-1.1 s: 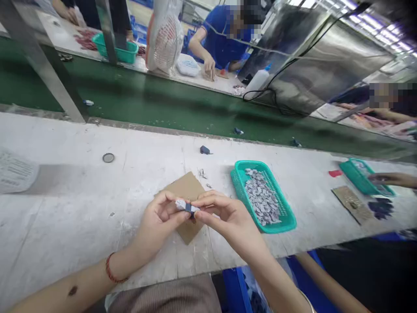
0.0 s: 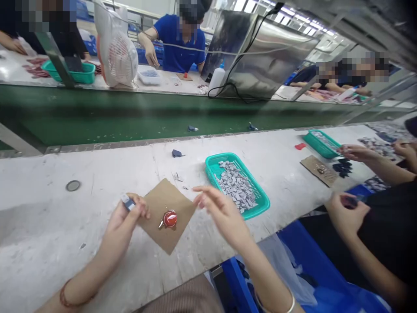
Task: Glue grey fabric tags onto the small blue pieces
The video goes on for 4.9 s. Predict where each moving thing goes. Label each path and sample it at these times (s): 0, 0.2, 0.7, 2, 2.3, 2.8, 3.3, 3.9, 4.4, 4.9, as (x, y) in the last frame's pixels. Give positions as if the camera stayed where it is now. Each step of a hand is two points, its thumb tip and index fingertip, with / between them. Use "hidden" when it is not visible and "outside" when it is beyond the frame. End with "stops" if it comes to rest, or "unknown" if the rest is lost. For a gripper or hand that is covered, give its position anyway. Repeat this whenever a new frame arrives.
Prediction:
small blue piece with grey tip: (128, 203) (120, 175) (125, 132) (75, 137) (75, 137) (75, 137) (75, 137) (75, 137) hidden hidden
small blue piece with grey tip: (192, 129) (192, 129) (192, 129) (146, 195) (142, 196) (156, 214) (150, 216) (151, 219) (151, 218) (128, 157)
grey fabric tag: (132, 207) (122, 178) hidden hidden hidden hidden hidden hidden hidden hidden
grey fabric tag: hidden hidden hidden (171, 215) (167, 216) (163, 210) (159, 216) (162, 224) (157, 223) hidden
left hand: (143, 201)/(139, 208) (134, 172)/(127, 178) (135, 132)/(126, 122) (151, 197)/(148, 192) (148, 198)/(147, 194) (160, 216)/(159, 213) (158, 220)/(157, 213) (159, 220)/(159, 218) (164, 221)/(167, 212) (138, 158)/(131, 154)
right hand: (201, 193)/(193, 191) (236, 180)/(231, 182) (233, 183)/(232, 188) (174, 216)/(167, 218) (171, 216)/(165, 219) (164, 210)/(164, 207) (159, 218)/(156, 218) (155, 206)/(160, 215) (161, 205)/(160, 211) (228, 177)/(223, 179)

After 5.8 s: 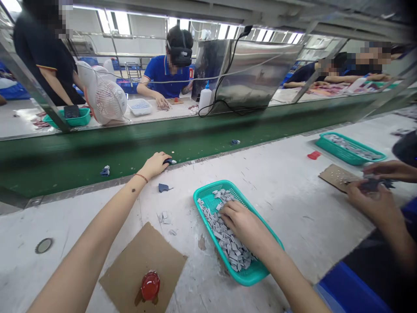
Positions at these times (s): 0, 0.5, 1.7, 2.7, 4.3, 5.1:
small blue piece with grey tip: (169, 161) (128, 196) (88, 287) (92, 308) (92, 189) (59, 195)
white glue bottle with blue nozzle: outside outside outside outside outside (138, 212)
grey fabric tag: (219, 208) (208, 222) (139, 287) (104, 306) hidden hidden
left hand: (168, 162)/(171, 159) (137, 184)/(145, 182) (113, 276)/(115, 264) (104, 312)/(110, 295) (107, 187)/(106, 184) unknown
right hand: (224, 213)/(219, 217) (214, 226)/(211, 223) (144, 289)/(140, 289) (102, 312)/(109, 306) (216, 212)/(211, 213) (225, 219)/(222, 213)

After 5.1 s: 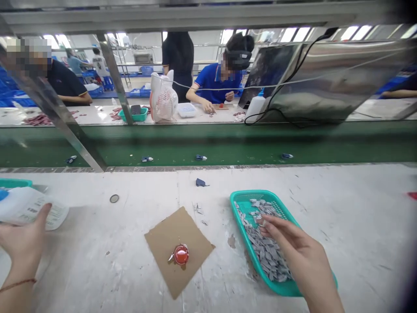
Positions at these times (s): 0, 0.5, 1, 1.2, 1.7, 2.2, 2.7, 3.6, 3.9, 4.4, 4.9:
small blue piece with grey tip: (201, 157) (201, 157) (201, 157) (201, 157) (163, 160) (147, 229) (153, 243) (164, 248) (172, 252) (166, 239) (144, 165)
white glue bottle with blue nozzle: (211, 189) (300, 173) (359, 220) (355, 217) stops
grey fabric tag: (263, 217) hidden hidden hidden (206, 257) (176, 252) (174, 242) (151, 252) (155, 261) (153, 248) hidden
right hand: (267, 225)/(263, 220) (229, 291)/(221, 291) (228, 291)/(218, 282) (227, 291)/(216, 280) (208, 259)/(204, 261) (178, 252)/(175, 256) (172, 243)/(177, 242) (149, 254)/(153, 256) (157, 242)/(156, 244) (157, 233)/(155, 231) (262, 219)/(257, 220)

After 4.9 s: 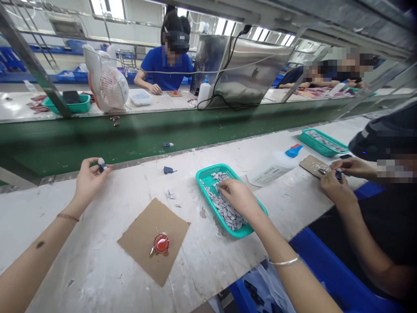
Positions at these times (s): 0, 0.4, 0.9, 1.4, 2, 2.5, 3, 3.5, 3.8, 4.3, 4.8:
small blue piece with grey tip: (101, 164) (91, 162) (80, 160) (80, 160) (80, 160) (80, 160) (80, 160) hidden hidden hidden hidden
small blue piece with grey tip: (168, 145) (168, 145) (160, 145) (129, 201) (112, 238) (103, 250) (104, 256) (105, 252) (112, 234) (101, 151) (90, 157)
grey fabric tag: hidden (222, 184) (208, 205) (189, 233) (152, 238) (129, 243) (133, 251) (124, 242) (119, 237) hidden hidden
left hand: (111, 167)/(105, 160) (120, 152)/(116, 149) (160, 149)/(159, 146) (138, 197)/(138, 194) (132, 237)/(134, 228) (131, 247)/(130, 242) (131, 255)/(132, 246) (133, 258)/(137, 233) (129, 230)/(132, 219) (109, 155)/(106, 153) (170, 170)/(170, 164)
right hand: (223, 186)/(219, 188) (225, 186)/(219, 186) (198, 236)/(192, 240) (194, 237)/(187, 231) (159, 241)/(151, 242) (130, 245)/(128, 240) (129, 249)/(131, 244) (122, 244)/(130, 234) (192, 202)/(188, 202) (219, 189)/(216, 190) (215, 197)/(215, 194)

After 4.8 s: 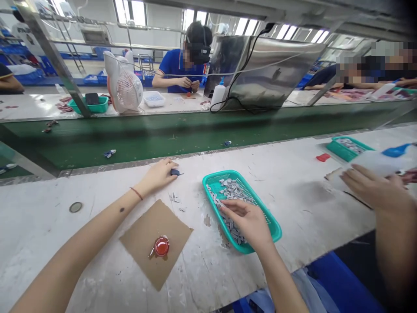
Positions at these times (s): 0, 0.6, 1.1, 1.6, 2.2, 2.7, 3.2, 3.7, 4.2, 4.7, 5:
small blue piece with grey tip: (175, 172) (140, 209) (130, 227) (126, 234) (114, 248) (110, 252) (112, 236) (113, 153) (105, 159) stops
small blue piece with grey tip: (227, 143) (227, 143) (227, 143) (227, 143) (227, 143) (227, 143) (227, 143) (227, 143) (227, 143) (148, 154) (126, 205)
grey fabric tag: (218, 203) (179, 242) (165, 243) (148, 243) (129, 247) (131, 253) (128, 236) hidden hidden hidden hidden
grey fabric tag: hidden hidden hidden hidden hidden hidden hidden hidden hidden (188, 241) (192, 256)
left hand: (175, 173)/(176, 167) (140, 209)/(142, 206) (131, 228)/(134, 222) (132, 237)/(136, 228) (128, 248)/(133, 241) (128, 251)/(136, 241) (133, 233)/(137, 220) (120, 156)/(117, 155) (157, 149)/(156, 146) (152, 159)/(150, 154) (133, 206)/(128, 200)
right hand: (220, 205)/(220, 202) (185, 245)/(177, 244) (169, 245)/(163, 242) (150, 243)/(147, 242) (130, 250)/(129, 245) (126, 241)/(135, 244) (173, 222)/(171, 226) (230, 200)/(224, 203) (224, 220)/(211, 215) (202, 255)/(189, 244) (208, 256)/(193, 259)

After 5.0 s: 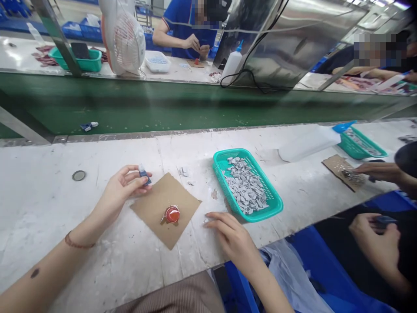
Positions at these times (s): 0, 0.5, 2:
small blue piece with grey tip: (144, 175) (142, 205) (138, 223)
grey fabric tag: (205, 224) (197, 221) (143, 227)
left hand: (150, 177)/(142, 171) (147, 208)/(145, 197) (145, 229)/(140, 224)
right hand: (220, 225)/(206, 227) (198, 221)/(195, 219) (143, 229)/(142, 221)

